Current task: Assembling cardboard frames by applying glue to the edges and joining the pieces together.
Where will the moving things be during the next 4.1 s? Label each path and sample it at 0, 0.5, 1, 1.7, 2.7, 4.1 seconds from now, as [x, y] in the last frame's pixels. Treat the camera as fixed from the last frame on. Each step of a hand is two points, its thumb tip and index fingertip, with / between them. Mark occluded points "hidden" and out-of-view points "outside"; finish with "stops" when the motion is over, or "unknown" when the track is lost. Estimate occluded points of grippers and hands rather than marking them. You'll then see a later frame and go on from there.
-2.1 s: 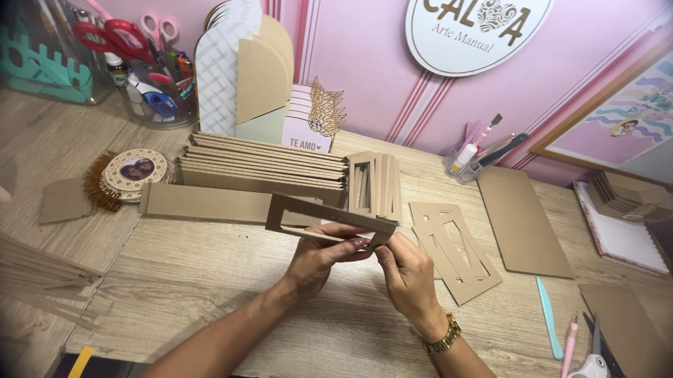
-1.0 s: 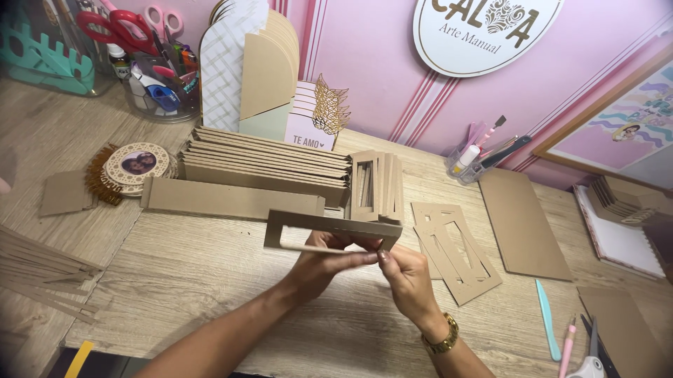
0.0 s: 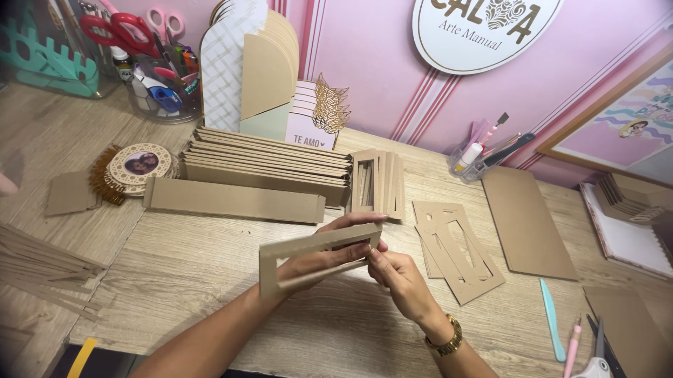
cardboard window frame: [320, 258] [320, 266] [323, 276] [318, 264] stops
left hand: [369, 249]/[386, 218] [368, 248]/[375, 231] [369, 253]/[388, 234] [368, 249]/[381, 222] stops
right hand: [374, 254]/[383, 285] [375, 255]/[384, 283] [377, 255]/[381, 285] [374, 256]/[380, 287] [374, 257]/[372, 291] [371, 262]/[363, 293]

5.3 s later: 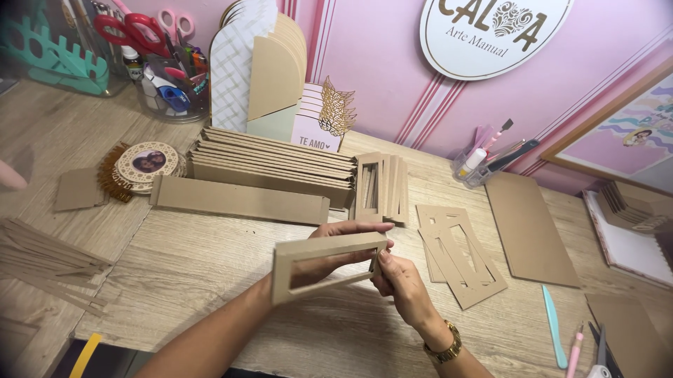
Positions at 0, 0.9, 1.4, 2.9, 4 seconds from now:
cardboard window frame: [328, 267] [330, 274] [318, 257] [326, 267] [318, 256]
white craft knife: hidden hidden hidden [388, 275] [407, 266]
left hand: [374, 254]/[389, 229] [372, 254]/[391, 223] [370, 253]/[388, 224] [374, 257]/[392, 226] [368, 236]/[374, 196]
right hand: [382, 254]/[382, 286] [382, 256]/[387, 289] [378, 256]/[366, 282] [364, 280]/[356, 291] [377, 257]/[382, 250]

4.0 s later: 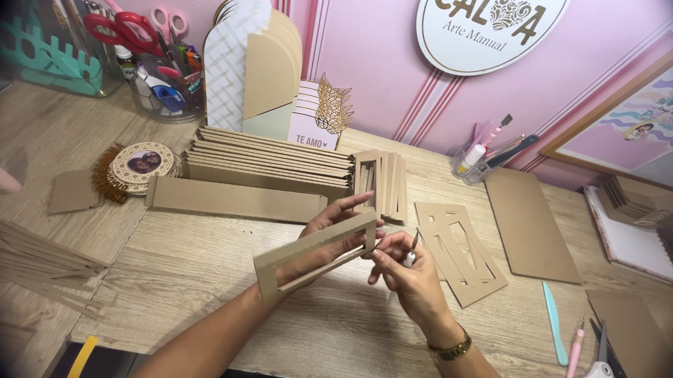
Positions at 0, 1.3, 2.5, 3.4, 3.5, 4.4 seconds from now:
cardboard window frame: [316, 255] [313, 268] [309, 246] [320, 252] [320, 255] [343, 248]
left hand: [365, 235]/[371, 195] [361, 255]/[376, 213] [362, 247]/[377, 222] [368, 251]/[381, 239] [367, 254]/[379, 242] [378, 274]/[384, 226]
right hand: [375, 256]/[380, 248] [372, 258]/[377, 253] [376, 250]/[371, 276] [373, 261]/[385, 290] [373, 261]/[385, 289] [383, 256]/[386, 283]

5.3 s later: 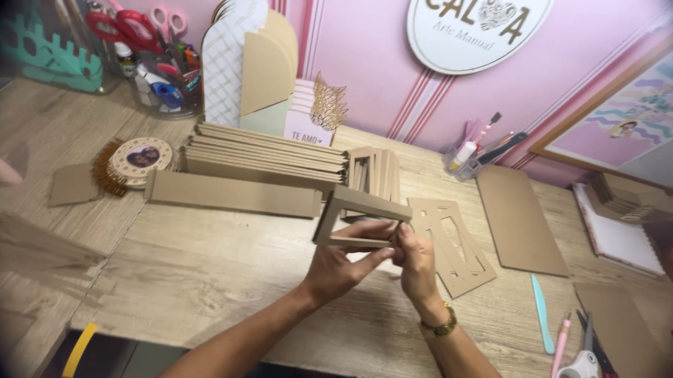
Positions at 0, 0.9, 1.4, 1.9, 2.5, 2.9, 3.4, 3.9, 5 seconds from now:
cardboard window frame: [361, 219] [350, 206] [347, 210] [367, 222] [369, 225] [366, 228] [364, 228] [372, 240] [378, 251]
white craft knife: hidden hidden [374, 292] [411, 251] [410, 251] [411, 252] [409, 251] hidden hidden
left hand: [396, 254]/[397, 220] [380, 245]/[380, 228] [364, 223]/[364, 200] [371, 245]/[380, 217] [371, 247]/[378, 222] [377, 248]/[378, 224] [375, 240]/[377, 223] [380, 254]/[386, 239] [383, 269]/[395, 247]
right hand: [401, 224]/[394, 257] [390, 225]/[392, 256] [367, 240]/[366, 276] [388, 238]/[378, 230] [382, 240]/[381, 240] [373, 237]/[375, 233] [369, 240]/[370, 235] [412, 223]/[393, 242] [405, 235]/[387, 254]

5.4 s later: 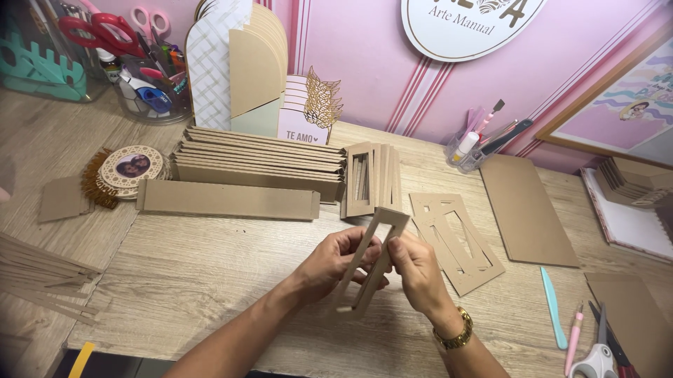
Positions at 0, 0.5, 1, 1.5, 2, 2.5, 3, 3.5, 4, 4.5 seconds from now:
cardboard window frame: [370, 262] [363, 266] [361, 266] [365, 272] [371, 269] [374, 268] [376, 273] [374, 276] [379, 254] [386, 240]
left hand: [378, 252]/[379, 255] [376, 249]/[383, 238] [378, 248]/[382, 237] [382, 260]/[380, 254] [385, 275]/[380, 261] [386, 273]/[384, 266] [387, 274]/[383, 267] [386, 276]/[383, 266] [387, 282]/[392, 268] [383, 270]/[393, 268]
right hand: [393, 243]/[378, 263] [393, 239]/[366, 228] [389, 241]/[367, 225] [398, 247]/[396, 276] [402, 241]/[397, 271] [399, 244]/[398, 277] [401, 242]/[393, 269] [397, 241]/[395, 268] [410, 229]/[394, 259] [415, 228]/[403, 254]

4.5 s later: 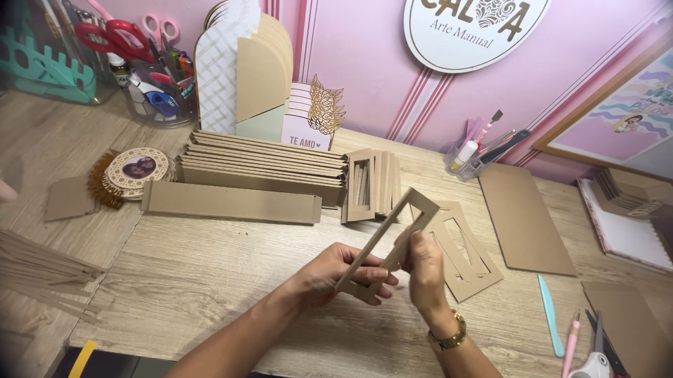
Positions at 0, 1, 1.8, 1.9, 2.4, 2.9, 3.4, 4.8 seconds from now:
cardboard window frame: [387, 246] [387, 235] [392, 211] [393, 211] [397, 205] [396, 203] [394, 200] [399, 191]
left hand: [384, 275]/[393, 274] [380, 267]/[387, 265] [383, 263]/[385, 238] [386, 264]/[386, 241] [381, 259]/[384, 238] [378, 256]/[381, 234] [382, 259]/[380, 221] unknown
right hand: [416, 235]/[404, 260] [396, 246]/[390, 274] [388, 235]/[380, 269] [390, 234]/[382, 269] [393, 240]/[392, 271] [390, 243]/[390, 272] [385, 240]/[384, 275] [397, 235]/[395, 267]

